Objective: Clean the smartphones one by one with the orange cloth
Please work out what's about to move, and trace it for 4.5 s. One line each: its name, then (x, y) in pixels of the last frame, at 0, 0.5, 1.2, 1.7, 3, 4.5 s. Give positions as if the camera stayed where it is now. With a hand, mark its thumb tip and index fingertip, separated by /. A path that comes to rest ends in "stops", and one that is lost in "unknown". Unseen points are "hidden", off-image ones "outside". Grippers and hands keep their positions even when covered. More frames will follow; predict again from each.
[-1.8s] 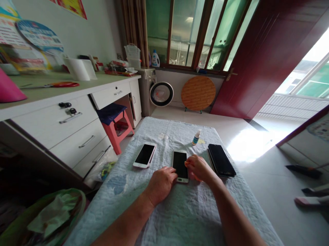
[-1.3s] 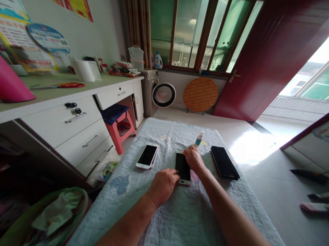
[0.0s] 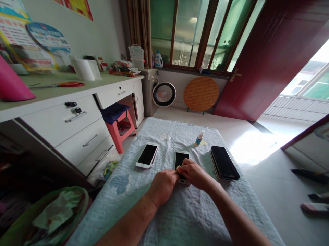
small orange cloth: (178, 169) (182, 154) (175, 167) hidden (186, 152) (185, 158)
right hand: (180, 170)/(180, 176) (184, 153)/(182, 158) (177, 165)/(174, 170) (176, 156)/(174, 159) (188, 152)/(185, 156) (186, 159)/(183, 162)

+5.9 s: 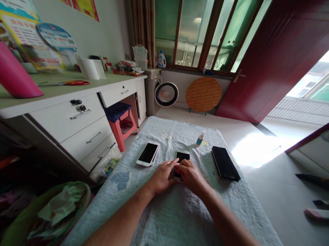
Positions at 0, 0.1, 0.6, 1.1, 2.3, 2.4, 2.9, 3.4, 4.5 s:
small orange cloth: (177, 170) (179, 171) (185, 174) hidden (188, 175) (188, 175) (186, 176) (182, 179) (190, 184)
right hand: (179, 170)/(174, 172) (178, 172)/(174, 175) (186, 175)/(183, 178) (179, 177)/(177, 181) (188, 174)/(187, 178) (187, 174)/(187, 177) (188, 174)/(184, 179) (185, 179)/(183, 182) (188, 183)/(186, 185)

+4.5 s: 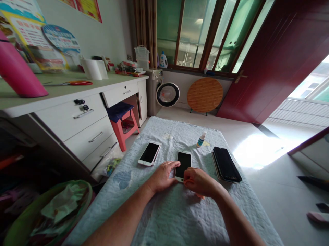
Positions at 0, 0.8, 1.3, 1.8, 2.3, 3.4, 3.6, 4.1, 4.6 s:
small orange cloth: (191, 184) (183, 179) (190, 176) (181, 175) (196, 178) (187, 168) (191, 178) (190, 158) (183, 171)
right hand: (189, 183)/(188, 185) (184, 179)/(183, 182) (189, 174)/(189, 176) (181, 174)/(181, 178) (190, 171)/(191, 174) (187, 167)/(186, 171) (187, 175)/(186, 177) (190, 158)/(189, 162) (184, 171)/(181, 176)

